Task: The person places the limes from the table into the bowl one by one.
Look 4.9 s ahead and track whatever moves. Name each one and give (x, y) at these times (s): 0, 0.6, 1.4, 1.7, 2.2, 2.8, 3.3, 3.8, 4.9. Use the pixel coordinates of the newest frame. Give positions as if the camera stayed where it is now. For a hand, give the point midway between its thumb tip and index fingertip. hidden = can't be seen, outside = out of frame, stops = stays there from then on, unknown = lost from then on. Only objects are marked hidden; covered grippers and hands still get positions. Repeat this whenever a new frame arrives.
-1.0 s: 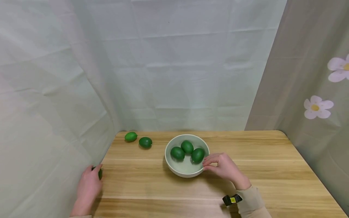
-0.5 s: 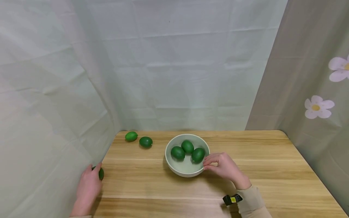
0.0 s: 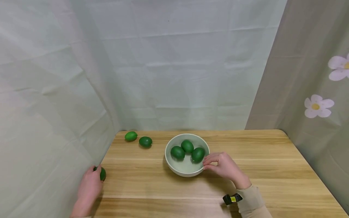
dark green lime: (100, 174) (101, 174) (103, 174) (104, 173) (106, 172) (115, 167) (126, 163) (131, 161) (146, 159)
left hand: (94, 174) (95, 173) (96, 174) (97, 173) (100, 171) (110, 168) (120, 164) (125, 163) (141, 160)

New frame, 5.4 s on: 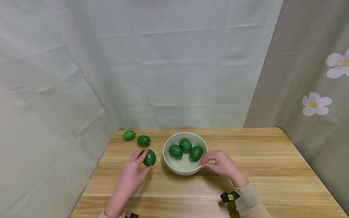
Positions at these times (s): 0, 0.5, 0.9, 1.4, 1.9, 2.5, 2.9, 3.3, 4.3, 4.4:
dark green lime: (149, 157) (156, 155) (161, 155) (165, 155) (169, 157) (173, 158) (178, 158) (185, 160) (189, 163) (190, 163)
left hand: (144, 159) (151, 157) (156, 157) (161, 156) (164, 158) (168, 158) (174, 158) (181, 159) (187, 163) (187, 163)

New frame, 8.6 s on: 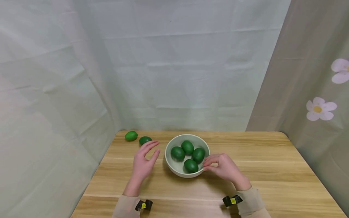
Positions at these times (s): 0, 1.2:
left hand: (153, 147) (144, 146)

